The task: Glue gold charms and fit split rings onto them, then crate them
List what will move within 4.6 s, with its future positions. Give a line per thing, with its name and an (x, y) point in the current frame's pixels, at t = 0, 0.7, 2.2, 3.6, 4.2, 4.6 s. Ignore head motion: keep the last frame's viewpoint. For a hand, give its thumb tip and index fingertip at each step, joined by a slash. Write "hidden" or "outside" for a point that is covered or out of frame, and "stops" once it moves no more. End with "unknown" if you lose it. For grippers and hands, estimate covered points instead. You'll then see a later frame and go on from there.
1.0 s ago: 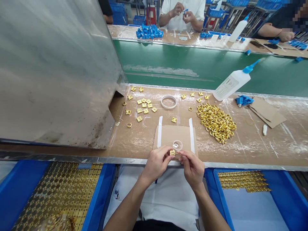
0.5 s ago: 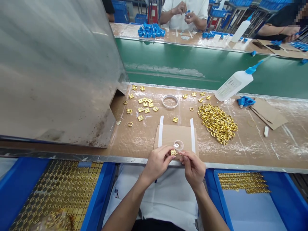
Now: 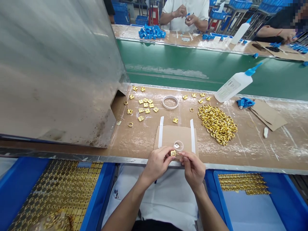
thin glue applicator pin: (179, 154) (179, 154) (182, 146) (179, 153) stops
right hand: (185, 156)/(179, 154) (184, 157)/(179, 154) (188, 147)/(183, 146) (184, 155)/(179, 153) stops

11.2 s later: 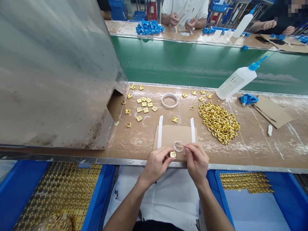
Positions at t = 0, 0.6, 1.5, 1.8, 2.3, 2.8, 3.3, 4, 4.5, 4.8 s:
square gold charm: (173, 155) (173, 154) (173, 154) (173, 154) (173, 154) (173, 154) (173, 154) (172, 158) (164, 193) outside
thin glue applicator pin: (182, 146) (180, 146) (179, 153) (179, 154) (178, 154) (178, 154) (178, 154) (181, 144) (178, 145) (178, 145)
left hand: (173, 156)/(177, 152) (173, 156)/(178, 152) (173, 156)/(177, 152) (173, 156)/(177, 152) (173, 156)/(177, 152) (173, 156)/(177, 152) (173, 155)/(177, 152) (174, 162)/(175, 157) (167, 203)/(168, 187) outside/(164, 218)
right hand: (188, 147)/(182, 146) (185, 147)/(179, 147) (185, 154)/(180, 153) (184, 156)/(178, 155) (183, 156)/(178, 154) (183, 156)/(177, 154) (183, 156)/(177, 155) (185, 147)/(181, 144) (173, 200)/(169, 202) outside

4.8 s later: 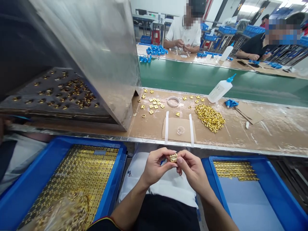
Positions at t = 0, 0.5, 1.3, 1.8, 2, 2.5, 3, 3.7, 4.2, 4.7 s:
square gold charm: (173, 158) (142, 169) (64, 184) (47, 178) (69, 180) (133, 175) (134, 161) (130, 158) (139, 145) (146, 136)
gold split ring: hidden hidden hidden hidden hidden (149, 164) (150, 154) (142, 155) (147, 142) (154, 133)
left hand: (177, 165)/(175, 155) (139, 174)/(145, 166) (54, 189)/(66, 180) (35, 183)/(52, 172) (59, 185)/(74, 175) (128, 178)/(135, 167) (133, 164)/(137, 154) (127, 163)/(130, 155) (137, 146)/(139, 144) (146, 137)/(146, 133)
right hand: (176, 156)/(175, 163) (141, 165)/(147, 171) (63, 113)/(68, 106) (59, 125)/(58, 128) (87, 155)/(78, 158) (143, 169)/(149, 163) (148, 155)/(151, 151) (141, 155)/(144, 152) (146, 140)/(148, 140) (153, 132)/(154, 133)

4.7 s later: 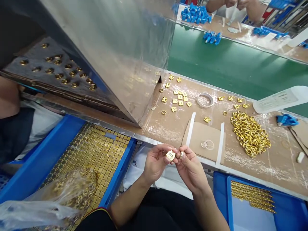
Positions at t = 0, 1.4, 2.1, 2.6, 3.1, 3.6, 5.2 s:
square gold charm: (170, 155) (178, 165) (179, 166) (176, 169) (169, 170) (169, 164) (172, 160)
gold split ring: (182, 155) (182, 164) (182, 166) (178, 167) (172, 169) (173, 164) (176, 160)
left hand: (171, 160)/(171, 151) (181, 172)/(178, 160) (183, 174)/(182, 163) (174, 173)/(177, 167) (170, 176)/(171, 164) (170, 170)/(170, 164) (173, 156)/(176, 161)
right hand: (183, 154)/(180, 151) (183, 163)/(180, 165) (183, 166)/(181, 169) (178, 167)/(176, 170) (174, 168)/(171, 172) (174, 163)/(175, 169) (180, 167)/(176, 163)

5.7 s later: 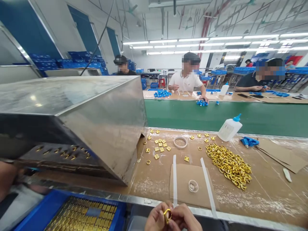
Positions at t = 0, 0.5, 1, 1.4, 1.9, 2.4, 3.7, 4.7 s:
square gold charm: (166, 215) (176, 215) (162, 207) (148, 211) (151, 205) (152, 204) (148, 221) (150, 219)
gold split ring: (169, 214) (179, 215) (166, 206) (152, 210) (155, 203) (155, 204) (152, 219) (153, 218)

